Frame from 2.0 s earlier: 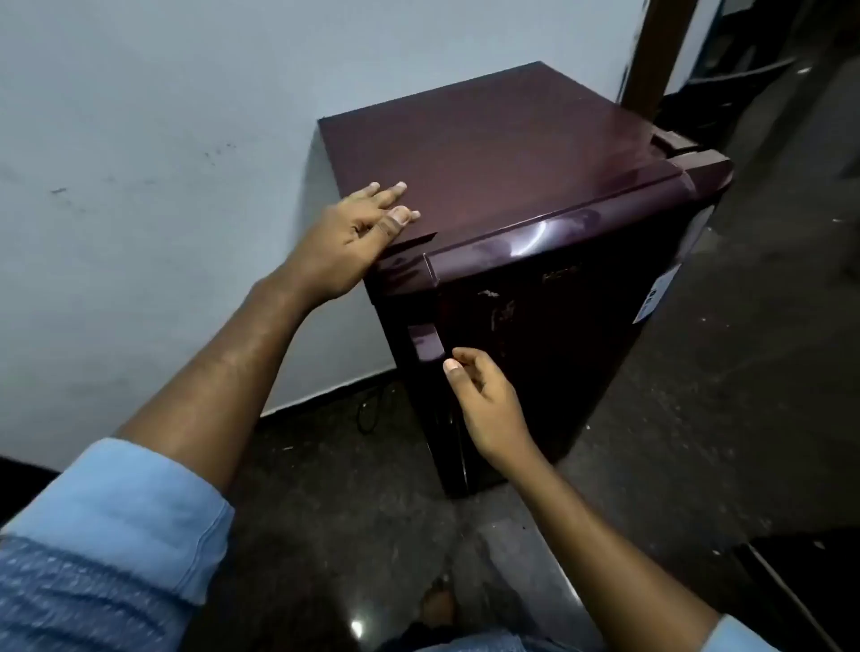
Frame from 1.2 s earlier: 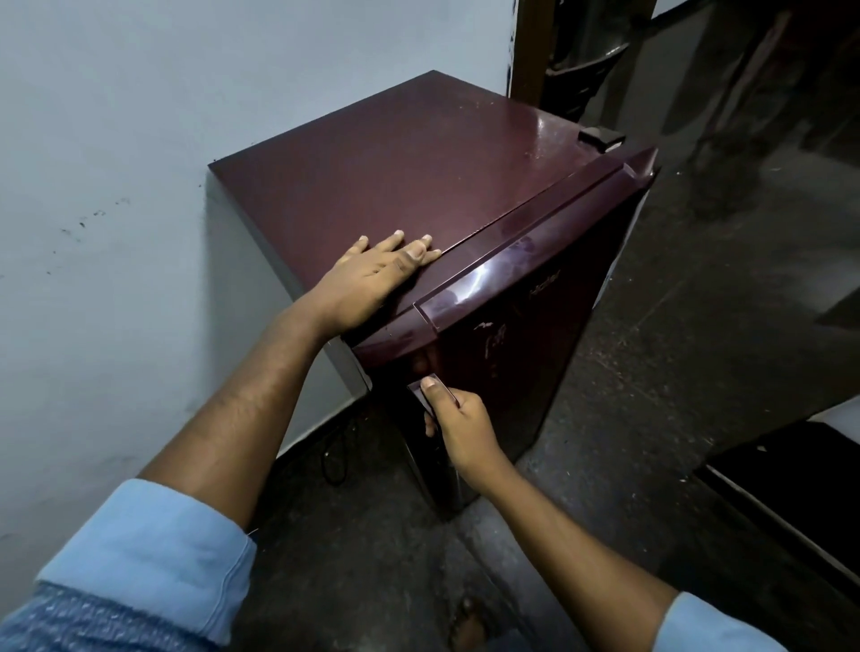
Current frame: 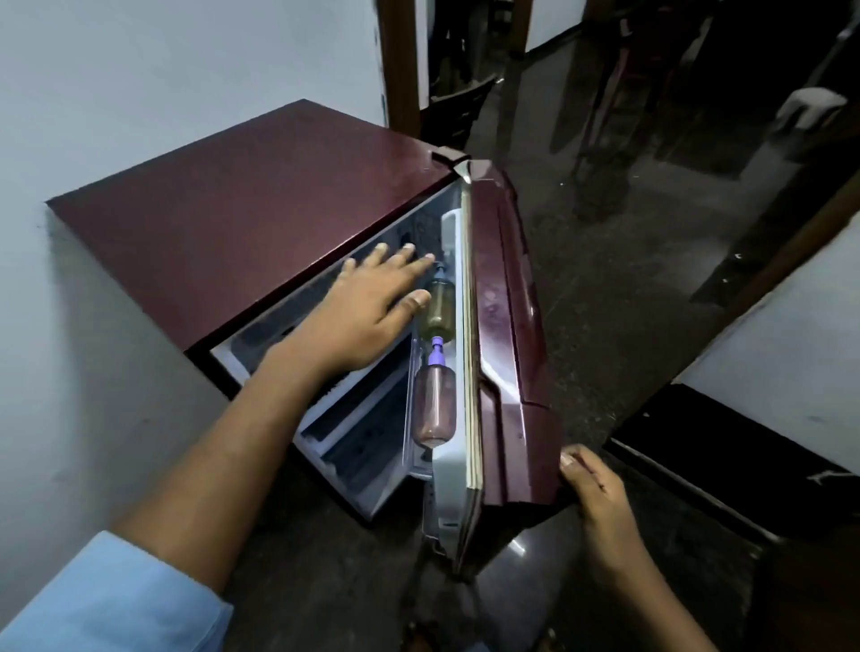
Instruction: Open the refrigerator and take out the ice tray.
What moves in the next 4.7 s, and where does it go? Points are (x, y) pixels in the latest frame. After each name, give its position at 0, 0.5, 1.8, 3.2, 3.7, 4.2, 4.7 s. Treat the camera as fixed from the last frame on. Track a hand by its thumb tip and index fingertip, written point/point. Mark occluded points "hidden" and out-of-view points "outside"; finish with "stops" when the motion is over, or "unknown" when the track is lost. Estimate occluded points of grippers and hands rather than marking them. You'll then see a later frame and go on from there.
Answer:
maroon refrigerator door: (490, 370) (573, 374) (617, 321) (626, 294) stops
white plastic ice tray: hidden hidden hidden (305, 277) (305, 277) (305, 281) (336, 293)
left hand: (418, 290)/(426, 252) (580, 315)/(601, 257) (686, 283)/(710, 205) (339, 324)/(302, 308) unknown
right hand: (554, 450)/(544, 472) (715, 427)/(738, 371) (725, 296)/(789, 228) (393, 291)/(387, 280) unknown

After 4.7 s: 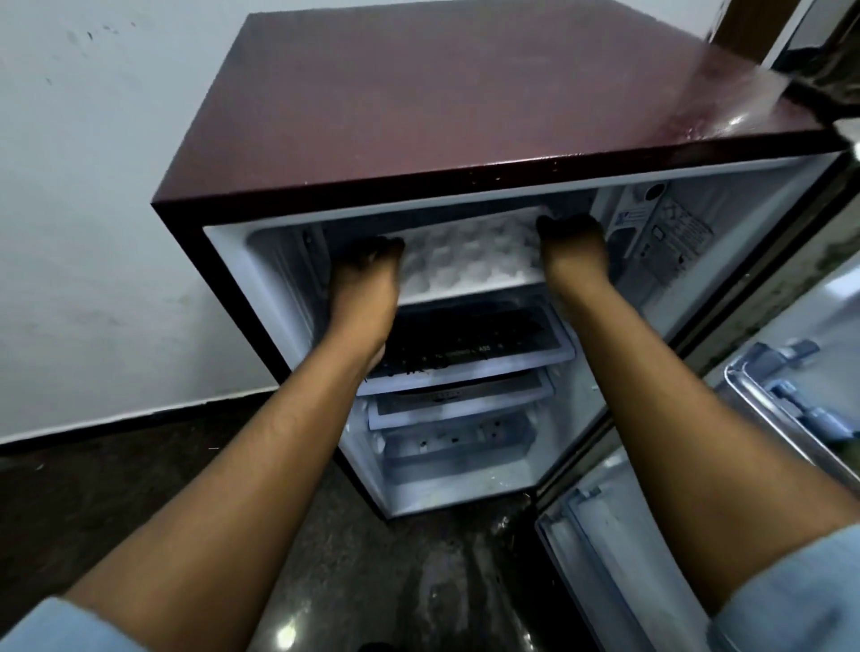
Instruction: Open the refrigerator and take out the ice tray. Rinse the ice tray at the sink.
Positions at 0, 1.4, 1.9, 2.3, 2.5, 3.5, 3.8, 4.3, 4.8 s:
white plastic ice tray: (468, 255) outside hidden hidden hidden hidden hidden hidden hidden
left hand: (403, 238)/(409, 246) (480, 441)/(487, 434) outside unknown
right hand: (543, 221)/(542, 238) outside unknown

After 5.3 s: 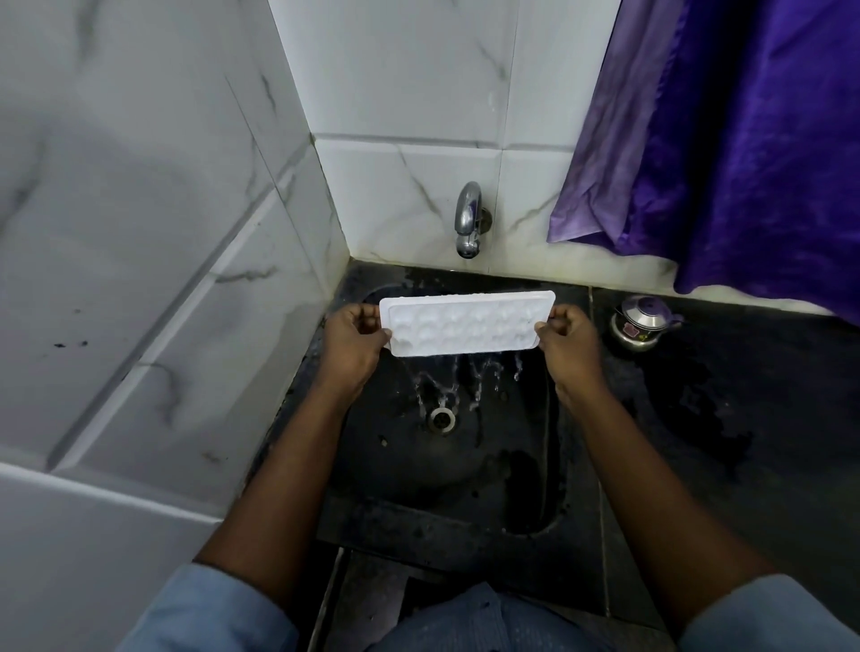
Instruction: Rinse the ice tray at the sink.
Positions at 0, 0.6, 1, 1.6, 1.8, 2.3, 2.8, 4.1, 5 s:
white plastic ice tray: (466, 324) (474, 307) (476, 307) (482, 299) (486, 301) (461, 333) (432, 320) stops
left hand: (386, 334)/(387, 319) (383, 324)/(386, 316) (364, 330)/(380, 313) (380, 316)/(388, 302) (394, 315)/(399, 300) (384, 313)/(396, 315) (366, 305)/(383, 312) (365, 306)/(377, 305) (364, 311)/(383, 308)
right hand: (538, 328)/(539, 318) (558, 317)/(556, 304) (568, 323)/(561, 302) (573, 314)/(571, 294) (572, 305)/(573, 291) (534, 331)/(529, 330) (473, 240)/(480, 255) (476, 235)/(472, 256) (497, 299)/(490, 297)

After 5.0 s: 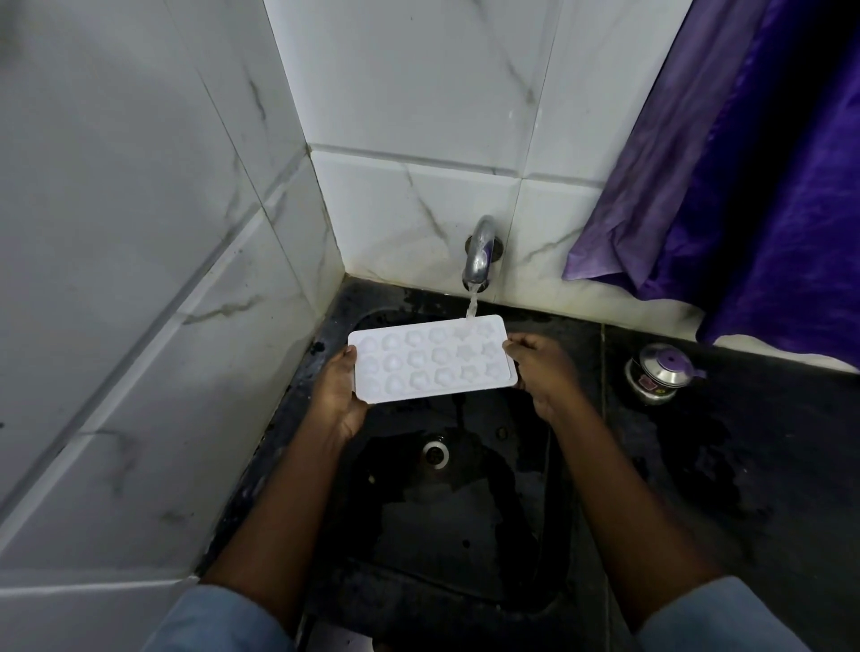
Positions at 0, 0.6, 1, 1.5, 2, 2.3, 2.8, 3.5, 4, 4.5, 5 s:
white plastic ice tray: (431, 358) (464, 351) (506, 353) (524, 344) (482, 325) (443, 324) (419, 320) (505, 326) (515, 330) (527, 342) (480, 353)
left hand: (356, 350)/(378, 346) (385, 341)/(407, 340) (429, 343)/(446, 344) (447, 334)/(462, 336) (406, 307)/(430, 310) (371, 301)/(401, 305) (355, 303)/(382, 303) (438, 297)/(461, 307) (440, 295)/(464, 309) (444, 301)/(470, 317) (399, 324)/(430, 335)
right hand: (505, 345)/(498, 342) (535, 344)/(531, 339) (579, 346)/(575, 340) (600, 335)/(597, 330) (553, 318)/(547, 314) (517, 321)/(509, 315) (492, 320)/(487, 313) (578, 334)/(574, 325) (585, 338)/(584, 329) (598, 341)/(600, 333) (550, 349)/(548, 342)

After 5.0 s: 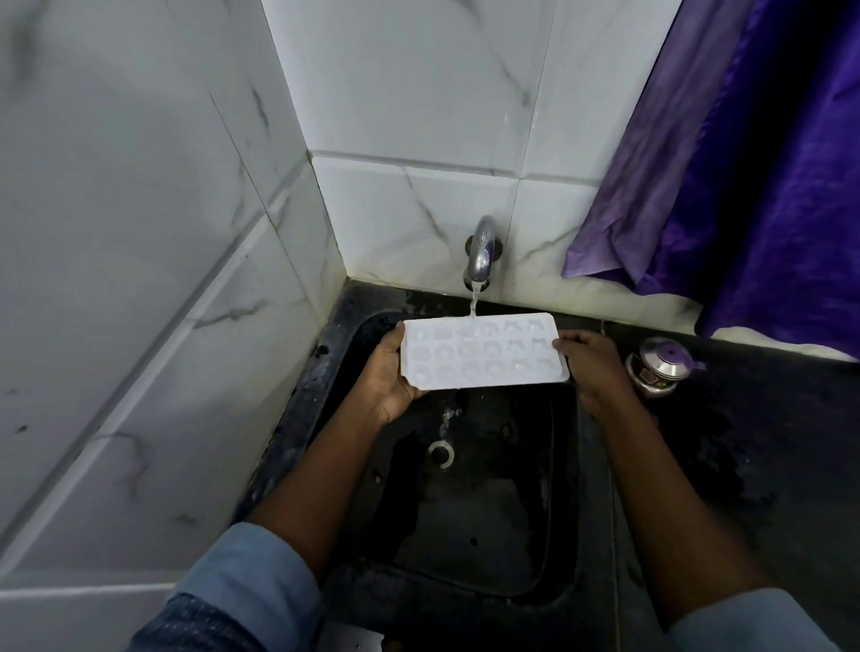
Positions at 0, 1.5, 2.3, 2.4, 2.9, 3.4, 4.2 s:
white plastic ice tray: (484, 351) (429, 405) (435, 448) (438, 449) (450, 455) (449, 460) (450, 467)
left hand: (403, 324)/(433, 334) (335, 385)/(375, 389) (342, 409)/(383, 418) (343, 413)/(386, 420) (356, 411)/(394, 422) (353, 419)/(392, 426) (348, 426)/(393, 433)
right hand: (552, 345)/(550, 338) (520, 362)/(513, 352) (495, 441)/(497, 424) (496, 441)/(500, 426) (507, 447)/(512, 428) (505, 452)/(511, 434) (481, 460)/(484, 440)

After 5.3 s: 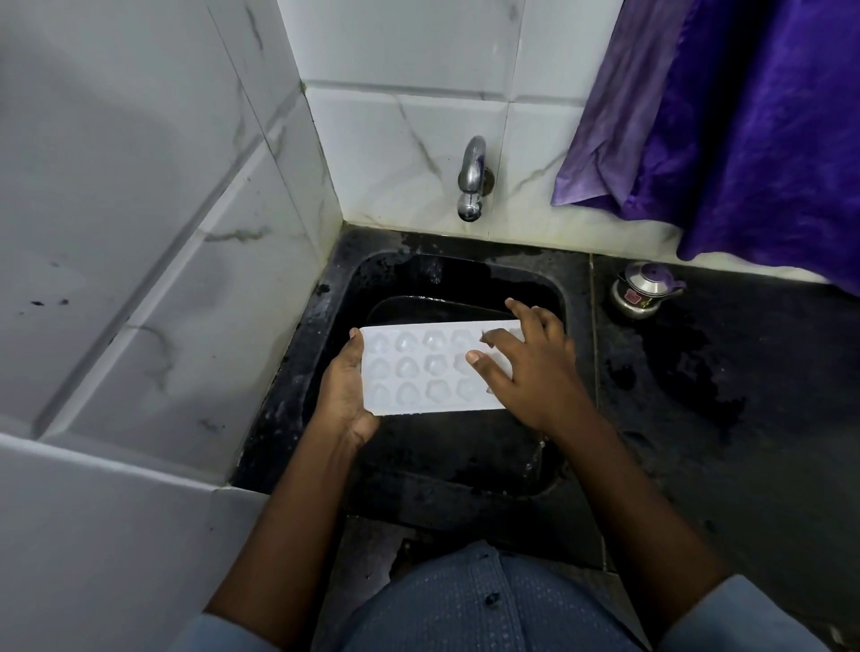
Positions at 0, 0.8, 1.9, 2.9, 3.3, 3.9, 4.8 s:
white plastic ice tray: (450, 367) (458, 371) (455, 374) (463, 374) (462, 378) (465, 380) (474, 383)
left hand: (356, 330)/(399, 340) (363, 334)/(404, 345) (359, 335)/(400, 347) (366, 334)/(409, 344) (363, 338)/(405, 348) (367, 339)/(412, 349) (373, 340)/(421, 352)
right hand: (477, 351)/(482, 342) (462, 362)/(467, 347) (453, 366)/(460, 350) (428, 369)/(435, 347) (426, 374)/(434, 355) (429, 375)/(436, 357) (411, 378)/(419, 360)

